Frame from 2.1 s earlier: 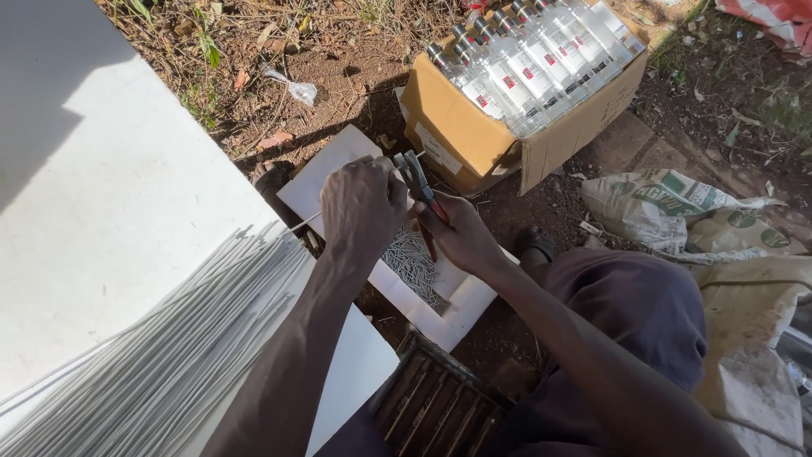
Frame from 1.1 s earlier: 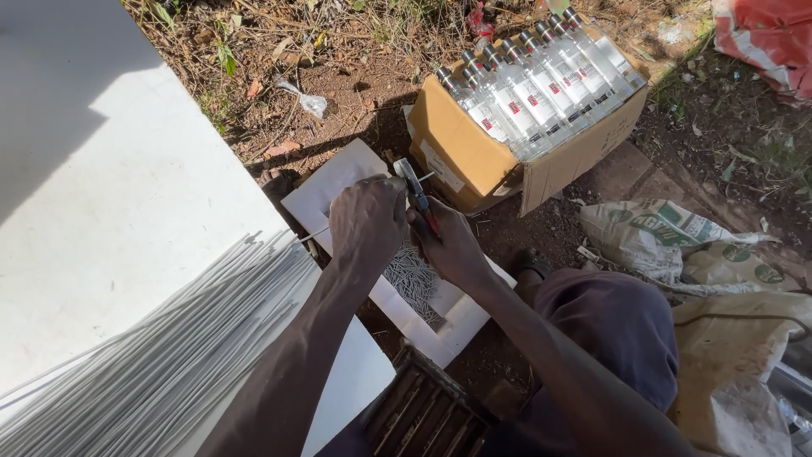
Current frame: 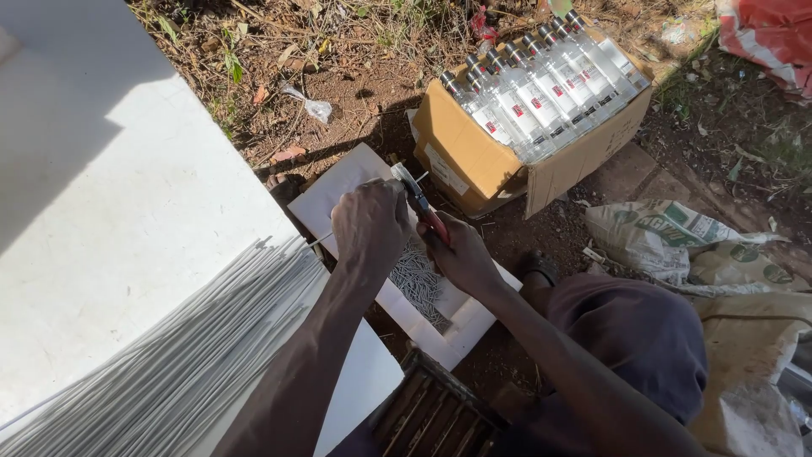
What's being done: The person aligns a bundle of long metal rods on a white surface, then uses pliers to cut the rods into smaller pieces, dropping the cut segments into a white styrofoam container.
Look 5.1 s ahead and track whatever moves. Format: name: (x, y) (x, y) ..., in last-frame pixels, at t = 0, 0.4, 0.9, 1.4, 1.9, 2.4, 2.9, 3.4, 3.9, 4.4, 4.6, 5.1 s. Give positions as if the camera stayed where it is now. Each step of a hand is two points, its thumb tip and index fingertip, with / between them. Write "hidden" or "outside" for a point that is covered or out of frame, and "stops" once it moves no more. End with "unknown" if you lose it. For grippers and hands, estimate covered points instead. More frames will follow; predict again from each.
red-handled pliers: (420, 206) (434, 207) (433, 215) (441, 200) (438, 204) (434, 237) (437, 215) (433, 200) (424, 193) (420, 193) (428, 188) (432, 192)
left hand: (395, 204)/(393, 219) (391, 195)/(390, 209) (392, 193)/(393, 204) (387, 191)/(390, 197) (386, 202)/(383, 211) (386, 208)/(388, 219) (385, 204)/(388, 211) (381, 196)/(387, 193) (382, 201)/(390, 204) (383, 196)/(385, 204) (393, 196)/(390, 207) (395, 199)/(394, 213)
right hand: (424, 233)/(418, 236) (436, 223)/(424, 220) (438, 222)/(425, 249) (445, 221)/(458, 212) (444, 227)/(451, 222) (444, 254)/(446, 256) (446, 233)/(439, 235) (429, 211)/(417, 234) (419, 206)/(411, 220) (422, 212)/(421, 221) (423, 205)/(422, 221) (427, 209)/(413, 211)

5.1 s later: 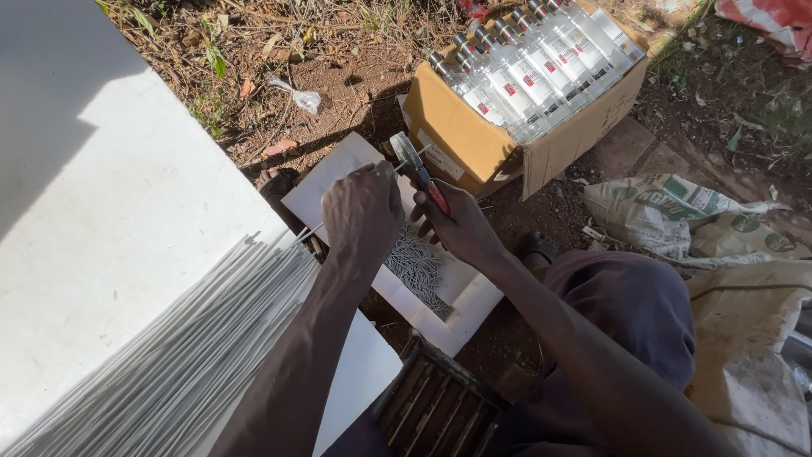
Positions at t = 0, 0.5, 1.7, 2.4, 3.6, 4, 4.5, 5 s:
red-handled pliers: (421, 178) (425, 177) (428, 197) (436, 216) (416, 181) (416, 177) (412, 177) (425, 196)
left hand: (385, 187)/(385, 201) (392, 184)/(390, 197) (381, 183)/(384, 199) (373, 187)/(382, 187) (386, 188)/(387, 201) (387, 185)/(390, 196) (386, 188)/(386, 194) (378, 179)/(386, 184)
right hand: (417, 195)/(404, 198) (418, 192)/(425, 214) (427, 205)/(418, 232) (434, 216)/(422, 241) (407, 198)/(413, 222) (412, 200)/(425, 218) (404, 197)/(405, 224) (424, 200)/(417, 233)

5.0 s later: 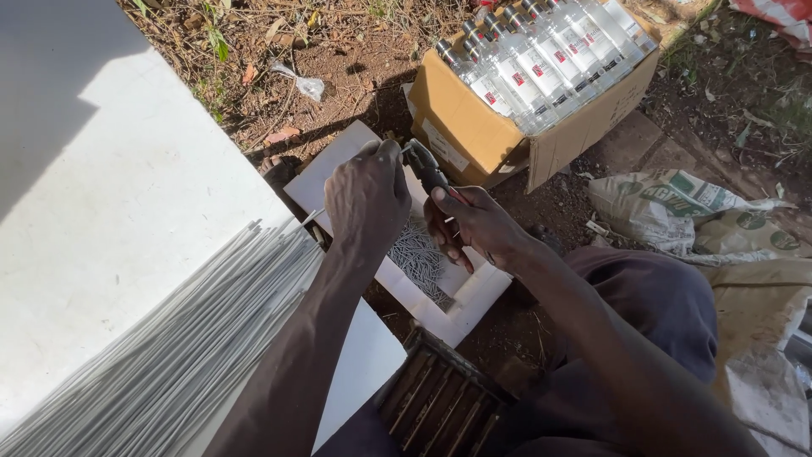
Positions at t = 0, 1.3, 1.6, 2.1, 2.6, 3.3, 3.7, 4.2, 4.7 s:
red-handled pliers: (435, 184) (425, 204) (428, 190) (421, 174) (419, 170) (415, 172) (434, 173) (439, 177) (422, 205)
left hand: (387, 166)/(394, 171) (383, 169)/(382, 163) (383, 176)/(386, 177) (388, 180)/(392, 185) (395, 180)/(392, 184) (398, 185)/(388, 189) (382, 170)/(386, 177) (387, 172)/(387, 182) (382, 169)/(387, 172)
right hand: (434, 189)/(425, 222) (438, 211)/(435, 236) (419, 202)/(416, 231) (412, 185)/(408, 203) (413, 187)/(417, 220) (404, 193)/(409, 226) (423, 186)/(434, 217) (427, 197)/(446, 200) (423, 208)/(406, 235)

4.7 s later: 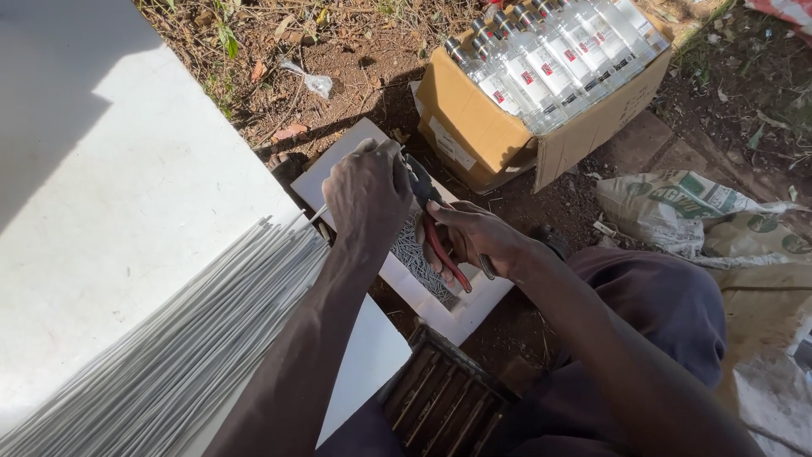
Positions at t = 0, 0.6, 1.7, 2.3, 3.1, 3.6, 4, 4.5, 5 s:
red-handled pliers: (429, 203) (452, 188) (426, 167) (422, 159) (423, 165) (425, 168) (435, 169) (447, 174) (434, 179)
right hand: (430, 205)/(412, 232) (452, 201)/(439, 204) (427, 185)/(428, 201) (420, 180)/(424, 190) (407, 190)/(423, 214) (409, 187)/(418, 218) (427, 185)/(431, 206) (437, 187)/(452, 196) (428, 192)/(429, 222)

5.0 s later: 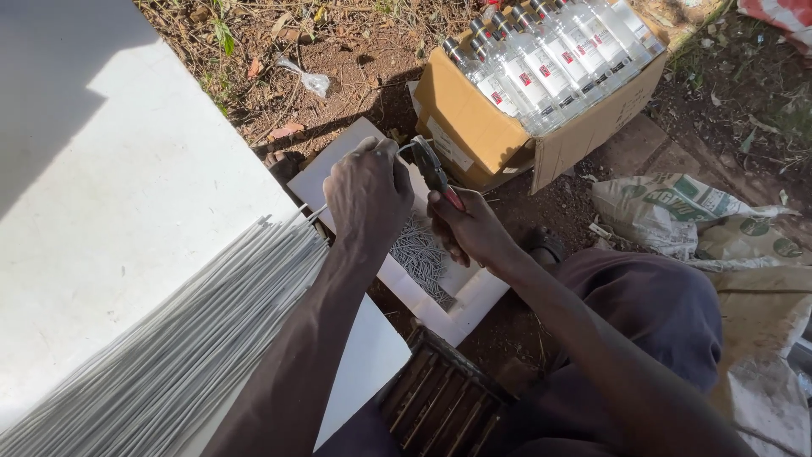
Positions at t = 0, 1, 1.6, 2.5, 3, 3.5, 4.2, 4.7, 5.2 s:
red-handled pliers: (436, 179) (442, 199) (435, 182) (425, 168) (428, 168) (432, 171) (450, 174) (452, 166) (448, 176)
left hand: (386, 167)/(391, 176) (395, 171)/(403, 168) (392, 168)/(400, 168) (407, 169)/(406, 176) (410, 168)/(409, 176) (406, 170)/(405, 173) (398, 158)/(401, 171) (396, 159)/(400, 165) (391, 177)/(392, 187)
right hand: (429, 192)/(430, 222) (438, 202)/(430, 222) (432, 200)/(438, 213) (414, 191)/(420, 219) (425, 195)/(435, 208) (426, 188)/(430, 214) (444, 187)/(441, 215) (448, 187)/(464, 182) (442, 198)/(461, 191)

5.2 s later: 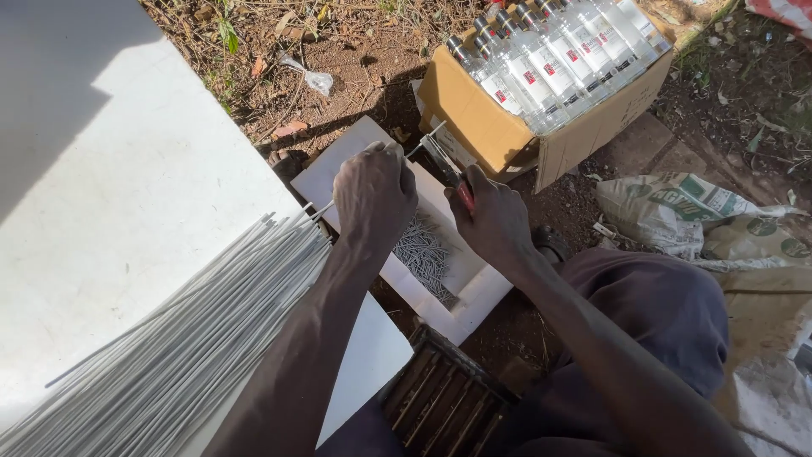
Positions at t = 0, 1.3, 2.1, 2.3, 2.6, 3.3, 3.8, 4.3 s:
red-handled pliers: (452, 174) (473, 184) (447, 179) (436, 174) (422, 163) (427, 163) (425, 159) (428, 168)
left hand: (394, 175)/(395, 185) (402, 179)/(400, 173) stops
right hand: (445, 196)/(464, 189) (469, 190)/(461, 203) (450, 195)/(456, 216) (434, 188)/(435, 203) (424, 183)/(425, 198) (404, 186)/(417, 209) (420, 187)/(425, 203) (419, 184)/(421, 207)

